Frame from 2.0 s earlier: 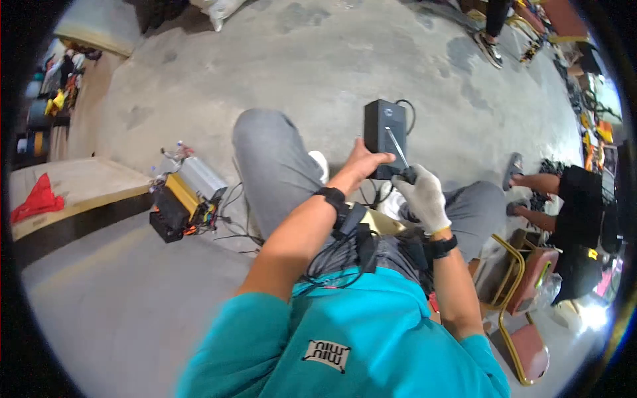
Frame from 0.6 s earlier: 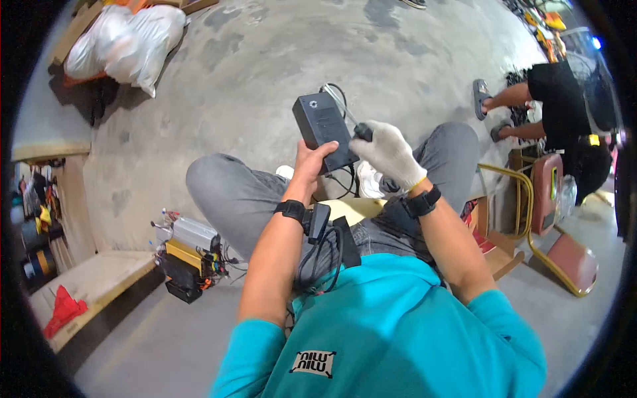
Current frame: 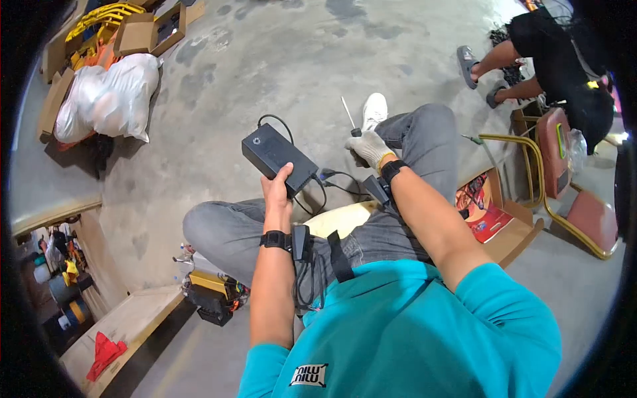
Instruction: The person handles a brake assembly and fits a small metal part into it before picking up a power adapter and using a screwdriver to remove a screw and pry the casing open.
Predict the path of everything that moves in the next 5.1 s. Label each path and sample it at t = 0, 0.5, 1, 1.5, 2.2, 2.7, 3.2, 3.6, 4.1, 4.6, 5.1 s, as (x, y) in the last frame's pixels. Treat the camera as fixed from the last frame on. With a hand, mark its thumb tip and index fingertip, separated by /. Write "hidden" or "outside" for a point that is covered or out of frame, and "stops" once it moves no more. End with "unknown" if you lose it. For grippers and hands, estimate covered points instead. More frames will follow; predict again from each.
black power adapter: (280, 160) (285, 163) (289, 160) (299, 155) (294, 156) (295, 156) (293, 156) (295, 155) (300, 154) (300, 154) (306, 153)
screwdriver with black and red handle: (354, 128) (348, 121) (351, 118) (354, 130) (359, 137) (357, 130) (358, 105) (342, 104) (359, 117) (346, 128) (346, 140)
left hand: (290, 163)/(285, 159) (293, 167)/(283, 167) (300, 166)/(288, 164) (308, 165)/(298, 159) (303, 164)/(292, 160) (305, 163)/(294, 159) (306, 164)/(299, 158) (307, 164)/(301, 157) (311, 165)/(301, 157) (310, 163)/(305, 157) (317, 165)/(301, 157)
right hand: (346, 142)/(351, 150) (338, 135)/(341, 142) (340, 125)/(343, 131) (346, 139)/(350, 128) (352, 142)/(354, 129) (350, 135)/(360, 121) (367, 114)/(370, 113) (344, 133)/(340, 117) (353, 139)/(350, 124) (334, 140)/(338, 139) (327, 149)/(333, 148)

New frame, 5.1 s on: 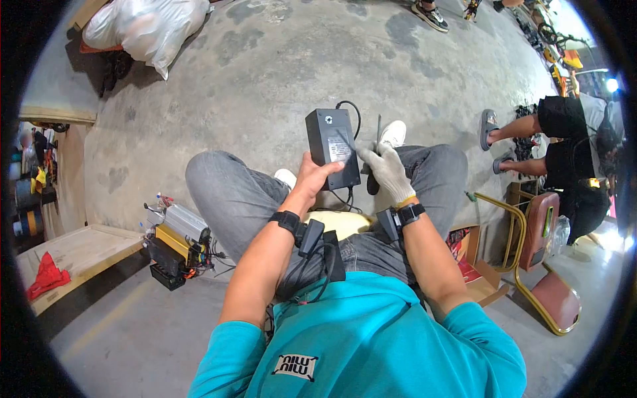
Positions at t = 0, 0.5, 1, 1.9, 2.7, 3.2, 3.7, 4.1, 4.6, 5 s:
black power adapter: (332, 148) (346, 153) (354, 159) (350, 172) (351, 186) (357, 193) (357, 196) (344, 177) (351, 162) (351, 160)
screwdriver with black and red handle: (377, 151) (367, 159) (378, 160) (374, 170) (380, 174) (378, 166) (380, 164) (372, 181) stops
left hand: (341, 164)/(325, 151) (353, 178)/(330, 156) (344, 149)/(335, 150) (353, 167)/(346, 157) (352, 167)/(343, 145) (361, 194)/(348, 149) (359, 187)/(351, 151) (336, 144)/(312, 138) (354, 175)/(350, 168) (352, 169)/(346, 163)
right hand: (359, 152)/(361, 154) (344, 156)/(354, 148) (358, 156)/(357, 152) (354, 176)/(350, 158) (360, 185)/(358, 163) (364, 183)/(356, 154) (360, 175)/(353, 153) (354, 190)/(345, 181) (359, 179)/(352, 170) (357, 187)/(351, 168)

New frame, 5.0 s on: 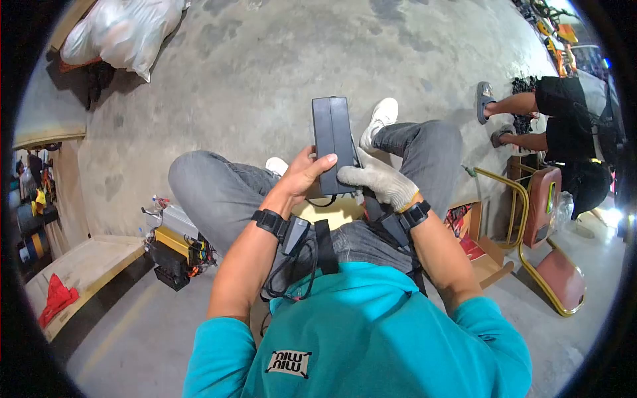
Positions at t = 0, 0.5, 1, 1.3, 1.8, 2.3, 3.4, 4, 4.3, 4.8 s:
screwdriver with black and red handle: (360, 167) (358, 167) (351, 162) (352, 162) (363, 190) (361, 197) (360, 205) (363, 204) (367, 192) (367, 193)
right hand: (340, 175)/(335, 154) (338, 175)/(334, 159) (334, 175)/(333, 153) (333, 173)/(334, 152) (337, 170)/(330, 151) (340, 168)/(332, 153) (341, 172)/(332, 158) (338, 168)/(332, 151) (343, 164)/(333, 152) (343, 160)/(334, 153)

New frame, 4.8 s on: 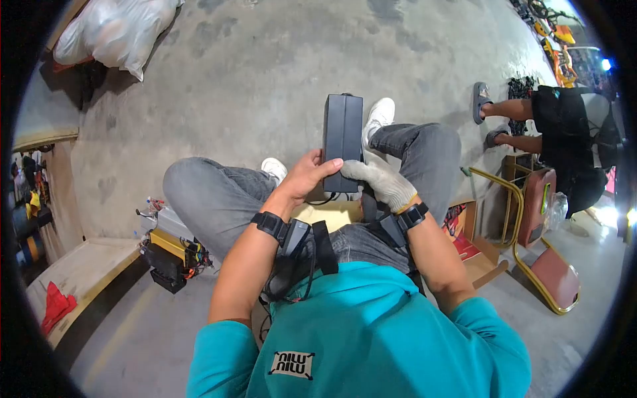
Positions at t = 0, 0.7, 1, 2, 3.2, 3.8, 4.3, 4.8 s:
black power adapter: (342, 143) (326, 166) (336, 179) (344, 191) (346, 188) (342, 182) stops
screwdriver with black and red handle: (368, 199) (352, 177) (372, 153) (357, 162) (366, 161) (372, 189) stops
left hand: (341, 161)/(340, 155) (326, 140)/(306, 117) (339, 161)/(327, 130) (346, 195)/(339, 138) (341, 201)/(344, 150) (347, 185)/(337, 145) (342, 176)/(341, 144) (349, 171)/(335, 140)
right hand: (345, 166)/(335, 157) (334, 199)/(327, 168) (348, 162)/(346, 134) (341, 192)/(358, 160) (357, 191)/(350, 154) (346, 176)/(343, 156) (356, 175)/(343, 157) (352, 165)/(342, 151)

